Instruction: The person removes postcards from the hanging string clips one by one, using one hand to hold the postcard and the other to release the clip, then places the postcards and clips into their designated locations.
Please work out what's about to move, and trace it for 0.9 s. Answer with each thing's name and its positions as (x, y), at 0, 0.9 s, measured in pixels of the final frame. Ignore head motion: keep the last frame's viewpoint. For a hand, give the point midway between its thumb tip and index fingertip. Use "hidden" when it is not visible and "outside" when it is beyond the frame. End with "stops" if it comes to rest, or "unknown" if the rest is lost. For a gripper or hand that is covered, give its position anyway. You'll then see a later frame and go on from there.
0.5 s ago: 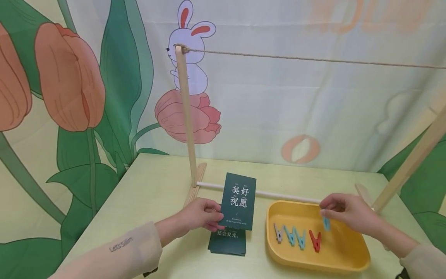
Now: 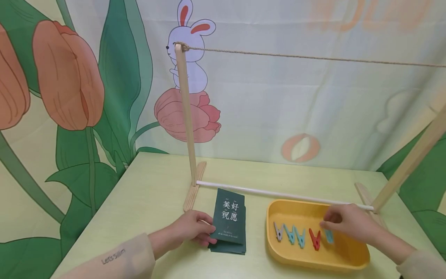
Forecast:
dark green postcard with four large characters: (229, 216) (229, 226)
light blue clothespin: (329, 235) (329, 245)
left hand: (212, 218) (211, 228)

